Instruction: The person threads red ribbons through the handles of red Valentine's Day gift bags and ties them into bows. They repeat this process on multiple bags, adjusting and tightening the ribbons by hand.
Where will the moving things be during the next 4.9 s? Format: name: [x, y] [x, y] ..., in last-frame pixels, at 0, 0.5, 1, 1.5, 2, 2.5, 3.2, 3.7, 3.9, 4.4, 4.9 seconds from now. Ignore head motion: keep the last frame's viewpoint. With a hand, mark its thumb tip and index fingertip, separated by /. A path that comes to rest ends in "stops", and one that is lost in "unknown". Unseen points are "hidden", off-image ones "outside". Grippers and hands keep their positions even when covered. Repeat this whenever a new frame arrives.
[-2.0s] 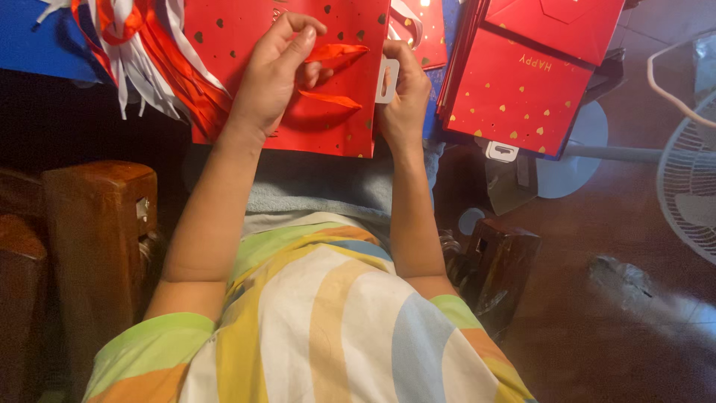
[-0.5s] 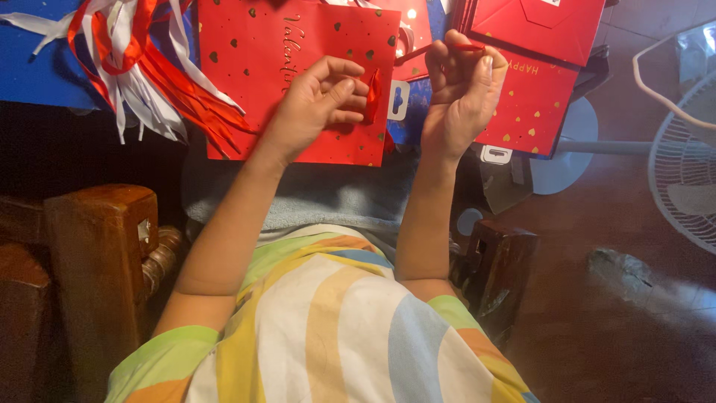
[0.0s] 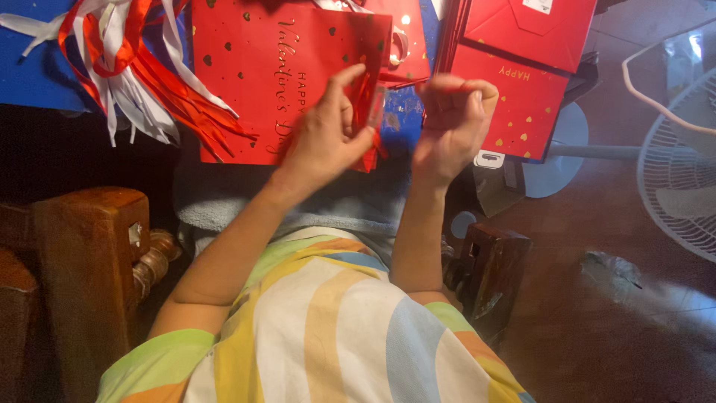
red Valentine's gift bag with gold hearts: [289, 81] [300, 74] [309, 84] [329, 81] [388, 98] [360, 49] [363, 58] outside outside outside hidden
red satin ribbon: [367, 98] [361, 98] [352, 96] hidden hidden hidden hidden hidden hidden hidden hidden
left hand: [369, 131]/[355, 67] [344, 132]/[361, 83] [316, 138]/[340, 78] [391, 164]/[402, 108] [371, 147]/[381, 126] [266, 72]/[306, 46] [319, 116]/[318, 60] [261, 44]/outside [251, 23]/outside [295, 63]/[294, 23] [184, 54]/[185, 35]
right hand: [477, 95]/[468, 86] [376, 163]/[352, 148] [397, 167]/[373, 158] [392, 141]/[412, 90] [465, 151]/[475, 121] [382, 151]/[372, 138] [407, 128]/[440, 87] [396, 43]/[391, 21] outside outside [314, 61]/[306, 56]

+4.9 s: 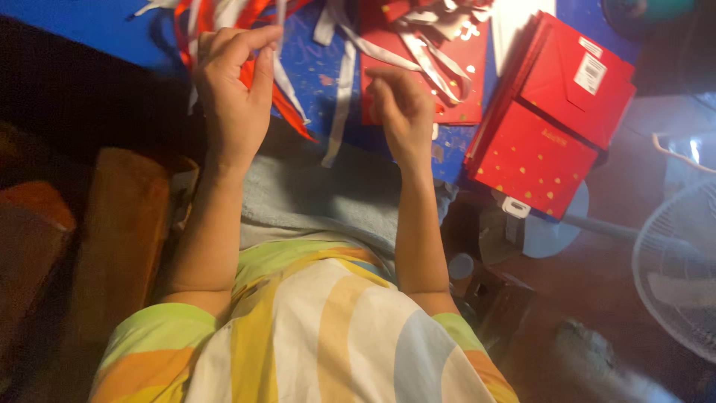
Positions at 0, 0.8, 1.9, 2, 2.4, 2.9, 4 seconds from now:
red satin ribbon: hidden hidden [301, 127] [300, 123] [323, 129] [380, 129] [489, 258]
left hand: [268, 47]/[276, 31] [279, 89]/[289, 83] [284, 106]/[302, 84] [277, 110]/[306, 87] [318, 144]/[333, 116] [316, 120]/[324, 110] [463, 210]/[482, 196]
right hand: [374, 81]/[367, 76] [317, 110]/[318, 98] [349, 145]/[349, 131] [329, 152]/[335, 137] [336, 138]/[337, 133] [457, 157]/[466, 141] [561, 321]/[560, 311]

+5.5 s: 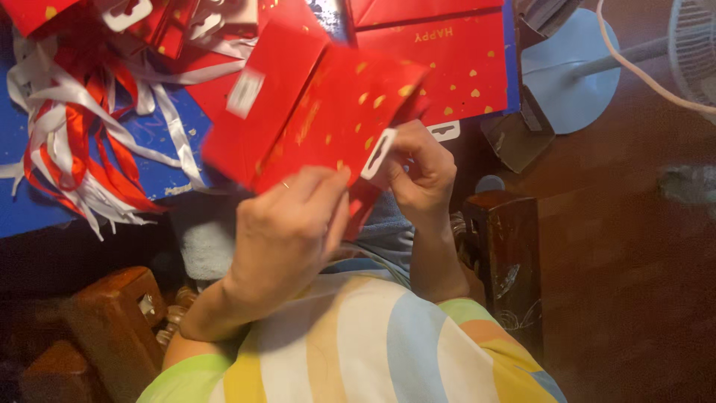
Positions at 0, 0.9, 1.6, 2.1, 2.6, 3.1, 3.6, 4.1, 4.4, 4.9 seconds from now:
red Valentine's gift bag with gold hearts: [319, 121] [246, 106] [247, 112] stops
red satin ribbon: hidden [310, 129] [318, 129] [290, 118] [255, 117] [242, 129] [223, 135] [198, 147] [200, 157] [195, 158]
left hand: [342, 198]/[344, 181] [301, 135]/[302, 134] [309, 135]/[311, 126] [260, 112]/[263, 109] [188, 116]/[191, 107] [135, 122]/[143, 111] [94, 137]/[106, 128] [39, 155]/[44, 137] [36, 157]/[46, 142] [22, 161]/[36, 148]
right hand: [382, 155]/[385, 148] [323, 132]/[323, 125] [324, 132]/[327, 124] [332, 131]/[329, 126] stops

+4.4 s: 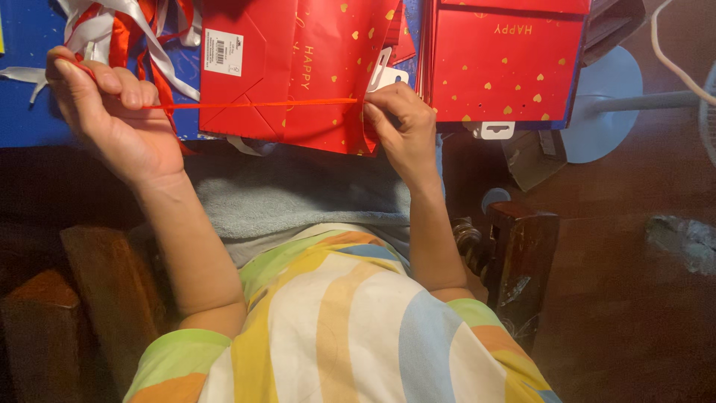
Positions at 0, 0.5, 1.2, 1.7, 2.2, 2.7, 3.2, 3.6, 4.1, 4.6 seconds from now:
red satin ribbon: [229, 105] [224, 105] [211, 102] [272, 120] [325, 118] [325, 118] [323, 73] [309, 79] [315, 66] [321, 59]
left hand: [53, 65]/[67, 52] [38, 66]/[55, 55] [16, 69]/[34, 54] [93, 38]/[111, 40] [354, 39]/[360, 30] [344, 41]/[339, 40] [329, 40]/[320, 7] [311, 49]/[312, 24] [306, 50]/[312, 35] [313, 67]/[320, 47]
right hand: [368, 105]/[365, 96] [371, 103]/[369, 98] [371, 104]/[373, 96] [384, 93]/[399, 50] [400, 51]/[390, 17] [374, 51]/[367, 28] [370, 48]/[366, 44] [372, 41]/[371, 40] [421, 32]/[420, 35] [424, 30]/[416, 34]

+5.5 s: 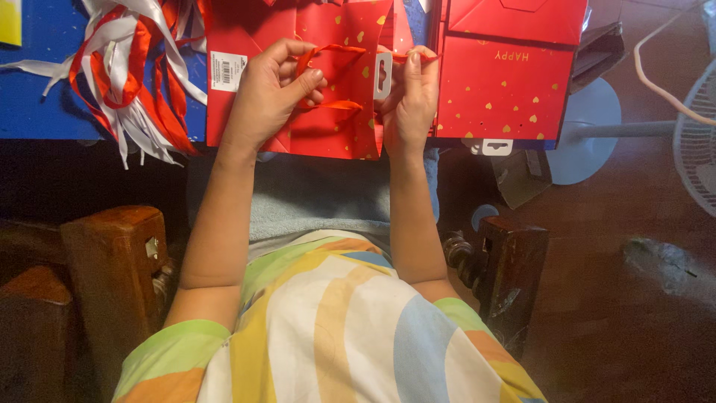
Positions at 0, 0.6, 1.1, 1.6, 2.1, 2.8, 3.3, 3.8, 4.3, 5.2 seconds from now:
red satin ribbon: [324, 52] [327, 51] [324, 45] [338, 46] [339, 43] [347, 58] [349, 63] [350, 61] [355, 68] [364, 74]
left hand: [318, 72]/[318, 60] [314, 64]/[314, 62] [293, 66]/[303, 46] [302, 62]/[322, 45] [309, 69]/[331, 50] [314, 74]/[330, 48] [320, 76]/[334, 54] [321, 73]/[337, 52] [315, 69]/[333, 46] [317, 70]/[336, 45]
right hand: [416, 55]/[408, 52] [389, 50]/[381, 44] [395, 52]/[382, 36] [404, 54]/[395, 35] [383, 61]/[385, 52] [406, 59]/[398, 52] [399, 64]/[391, 50] [387, 63]/[383, 53] [394, 57]/[387, 46] [384, 64]/[385, 45]

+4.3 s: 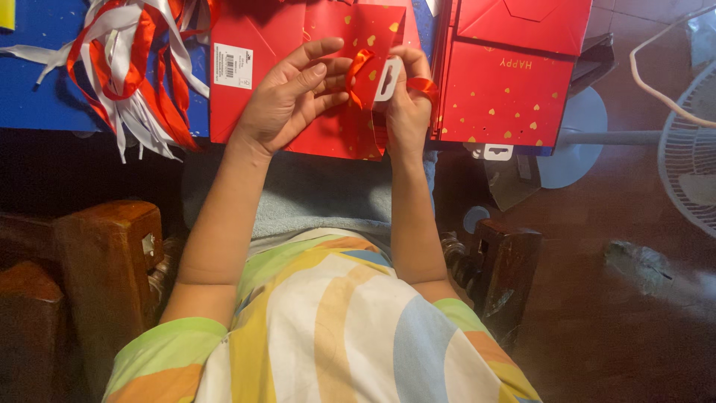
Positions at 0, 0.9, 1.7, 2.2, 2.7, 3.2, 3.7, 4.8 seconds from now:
red Valentine's gift bag with gold hearts: [302, 81] [302, 81] [303, 77] [299, 79] [335, 112] [316, 109] [397, 65] [286, 87]
red satin ribbon: [358, 67] [367, 74] [375, 78] [438, 112] [376, 140] [328, 127] hidden hidden
left hand: [319, 67]/[338, 45] [321, 68]/[341, 44] [378, 123]/[356, 47] [359, 103]/[353, 48] [347, 208]/[374, 146] [294, 183]/[317, 143] [178, 84]/[183, 73] [357, 120]/[355, 107]
right hand: [397, 59]/[391, 47] [387, 65]/[389, 45] [413, 68]/[411, 53] [410, 78]/[397, 70] [367, 161]/[368, 157] [388, 154]/[458, 107] [500, 120]/[527, 114] [384, 115]/[383, 96]

